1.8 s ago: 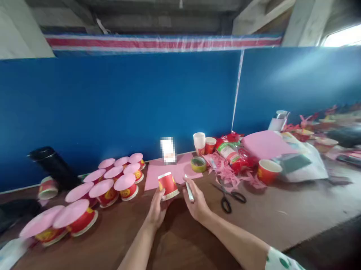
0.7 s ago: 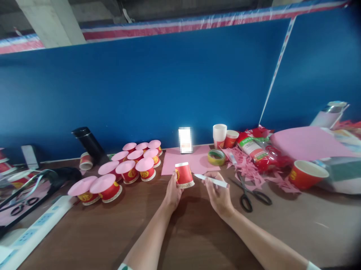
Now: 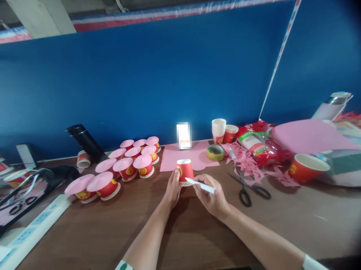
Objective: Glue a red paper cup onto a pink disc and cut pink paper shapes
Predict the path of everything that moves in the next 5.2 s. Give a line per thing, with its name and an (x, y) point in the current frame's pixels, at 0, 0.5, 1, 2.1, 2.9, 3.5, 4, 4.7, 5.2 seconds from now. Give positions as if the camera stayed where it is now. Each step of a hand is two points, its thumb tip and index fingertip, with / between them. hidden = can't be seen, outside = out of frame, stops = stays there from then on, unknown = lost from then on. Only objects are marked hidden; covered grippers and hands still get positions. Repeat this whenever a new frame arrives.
white marker pen: (201, 185) (200, 186) (201, 186) (205, 181) (212, 175) (212, 175) (215, 174) (208, 182) (211, 178)
right hand: (197, 185)/(195, 183) (196, 185)/(194, 184) (196, 185)/(194, 184) (202, 180)/(199, 180) (208, 175)/(206, 176) (209, 174)/(207, 177) (209, 173)/(208, 175) (204, 180)/(201, 177) (207, 177)/(204, 174)

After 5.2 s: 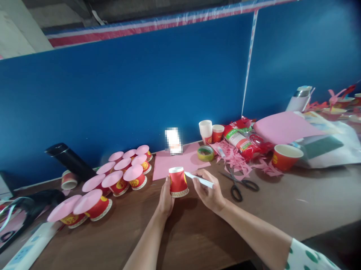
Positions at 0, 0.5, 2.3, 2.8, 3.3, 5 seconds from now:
white marker pen: (200, 180) (199, 179) (193, 189) stops
right hand: (196, 179)/(193, 177) (196, 179)/(193, 178) (189, 190)/(185, 187) (189, 189)/(184, 185) stops

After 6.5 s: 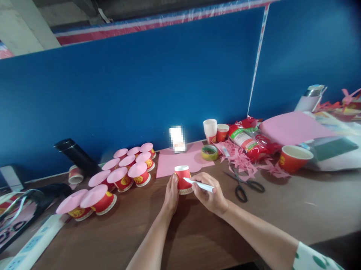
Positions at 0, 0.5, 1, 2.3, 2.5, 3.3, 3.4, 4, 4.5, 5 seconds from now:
white marker pen: (199, 184) (202, 182) (203, 181) (205, 180) (205, 180) (201, 182) stops
left hand: (177, 176)/(183, 177) (180, 176)/(186, 176) (181, 177)/(186, 174) (181, 177)/(187, 173) (182, 177)/(187, 174) (169, 174)/(176, 172) (170, 173)/(177, 172) stops
right hand: (195, 184)/(191, 183) (198, 181)/(195, 180) (199, 180)/(194, 179) (200, 179)/(197, 177) (200, 179)/(196, 177) (197, 182)/(194, 180) (196, 182)/(194, 181) (196, 183)/(193, 182) stops

